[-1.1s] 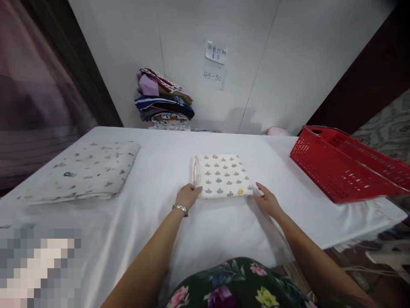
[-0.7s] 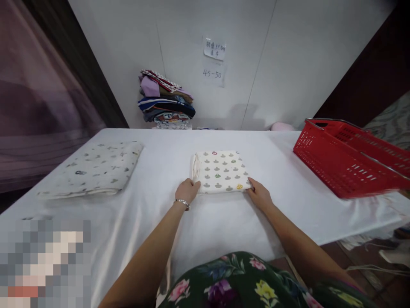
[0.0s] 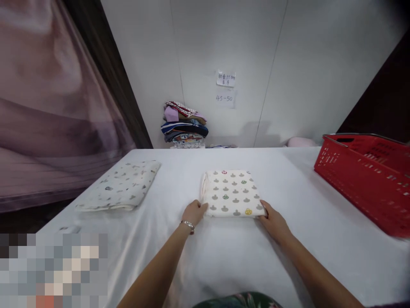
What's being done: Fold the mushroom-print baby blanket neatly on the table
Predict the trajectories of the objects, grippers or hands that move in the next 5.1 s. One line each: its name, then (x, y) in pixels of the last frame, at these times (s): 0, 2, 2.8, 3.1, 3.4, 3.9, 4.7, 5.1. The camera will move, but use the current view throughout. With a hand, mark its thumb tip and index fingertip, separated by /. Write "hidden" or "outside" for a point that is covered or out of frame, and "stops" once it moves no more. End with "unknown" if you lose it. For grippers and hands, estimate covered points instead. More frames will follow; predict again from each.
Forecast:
cream mushroom-print baby blanket: (231, 193) (231, 194) (255, 205) (252, 201) (253, 202) (254, 201) (257, 203) (257, 204)
left hand: (205, 205)/(201, 211) (206, 173)/(196, 175) (235, 234)/(231, 232) (226, 203)/(226, 203) (229, 199)/(230, 197) (229, 189)/(227, 186) (230, 183)/(227, 183) (229, 182)/(229, 181)
right hand: (262, 216)/(261, 201) (243, 179)/(250, 174) (248, 173)/(245, 169) (239, 204)/(241, 196) (243, 205)/(241, 199) (242, 202)/(241, 198) (268, 173)/(267, 174) (260, 173)/(261, 177)

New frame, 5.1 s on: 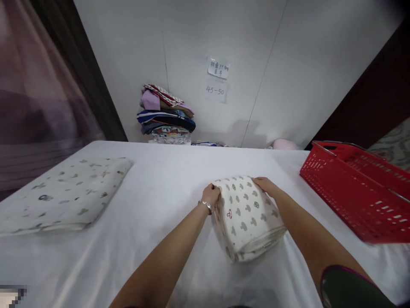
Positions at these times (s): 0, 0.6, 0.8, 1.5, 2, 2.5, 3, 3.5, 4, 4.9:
left hand: (217, 189)/(218, 188) (214, 191)/(213, 188) (211, 192)/(211, 189) (216, 199)/(215, 192) (219, 204)/(211, 196) (218, 205)/(207, 195) (222, 210)/(211, 201) (221, 210)/(214, 200) (221, 210)/(213, 199) (219, 214)/(216, 214)
right hand: (252, 179)/(252, 183) (245, 175)/(247, 180) (245, 176)/(247, 182) (255, 193)/(260, 191) (258, 202)/(263, 195) (258, 212)/(258, 198) (239, 260)/(233, 238) (253, 250)/(239, 240) (248, 259)/(237, 251) (241, 256)/(235, 239)

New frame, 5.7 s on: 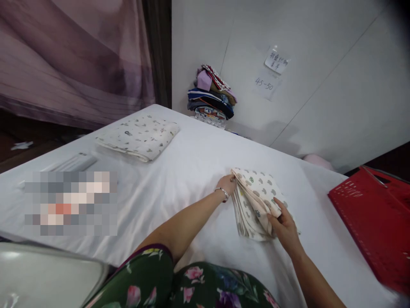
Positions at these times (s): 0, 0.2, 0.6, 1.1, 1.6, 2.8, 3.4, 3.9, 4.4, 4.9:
left hand: (235, 183)/(237, 180) (236, 180)/(235, 175) (234, 177)/(234, 176) (233, 177)/(234, 176) (234, 178)/(233, 180) (254, 210)/(257, 217) (258, 214)/(252, 217) (255, 215)/(252, 217) (257, 207)/(258, 214) (235, 182)/(236, 180)
right hand: (269, 213)/(275, 199) (268, 213)/(275, 199) (267, 212)/(273, 199) (272, 211)/(276, 200) (265, 218)/(267, 205) (263, 222)/(259, 208) (270, 217)/(267, 203) (264, 223)/(255, 209) (263, 222)/(262, 205) (282, 200)/(286, 191)

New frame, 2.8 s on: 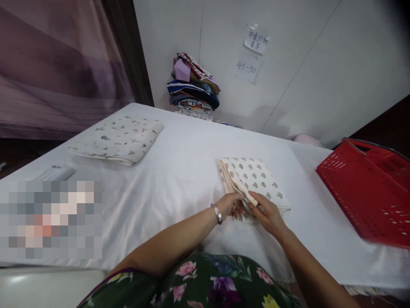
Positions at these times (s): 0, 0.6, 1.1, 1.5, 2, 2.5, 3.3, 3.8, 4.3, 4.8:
left hand: (244, 196)/(248, 202) (248, 199)/(244, 203) (246, 201)/(244, 203) (247, 193)/(248, 199) (225, 172)/(226, 171) (227, 166)/(228, 169) (225, 163)/(226, 166) (223, 160)/(218, 165) (222, 156)/(220, 162) (224, 154)/(224, 158)
right hand: (253, 206)/(249, 193) (259, 200)/(255, 188) (254, 207)/(245, 195) (253, 206)/(252, 190) (269, 182)/(273, 173) (253, 206)/(245, 195) (264, 164)/(263, 169) (259, 162)/(259, 166) (258, 158)/(255, 163) (262, 160)/(261, 159)

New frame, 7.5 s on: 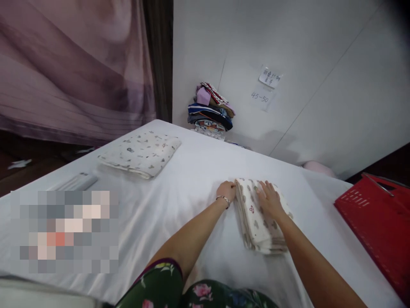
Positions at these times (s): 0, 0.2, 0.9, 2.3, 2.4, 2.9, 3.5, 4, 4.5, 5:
left hand: (236, 188)/(238, 189) (236, 185)/(238, 186) (238, 185)/(239, 185) (235, 182)/(235, 182) (236, 183)/(236, 182) (237, 181)/(239, 175) (236, 183)/(237, 175) (241, 189)/(242, 191) (242, 189)/(240, 190) (247, 189)/(242, 192)

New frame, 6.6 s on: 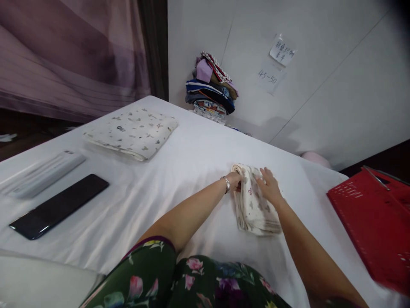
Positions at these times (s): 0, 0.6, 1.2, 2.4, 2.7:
left hand: (247, 181)/(247, 180) (247, 185)/(249, 183) (248, 194)/(249, 190) (252, 206)/(254, 206) (250, 212)/(250, 207)
right hand: (255, 178)/(258, 170) (256, 189)/(253, 181) (255, 188)/(252, 180) (251, 223)/(260, 198) (258, 218)/(261, 201)

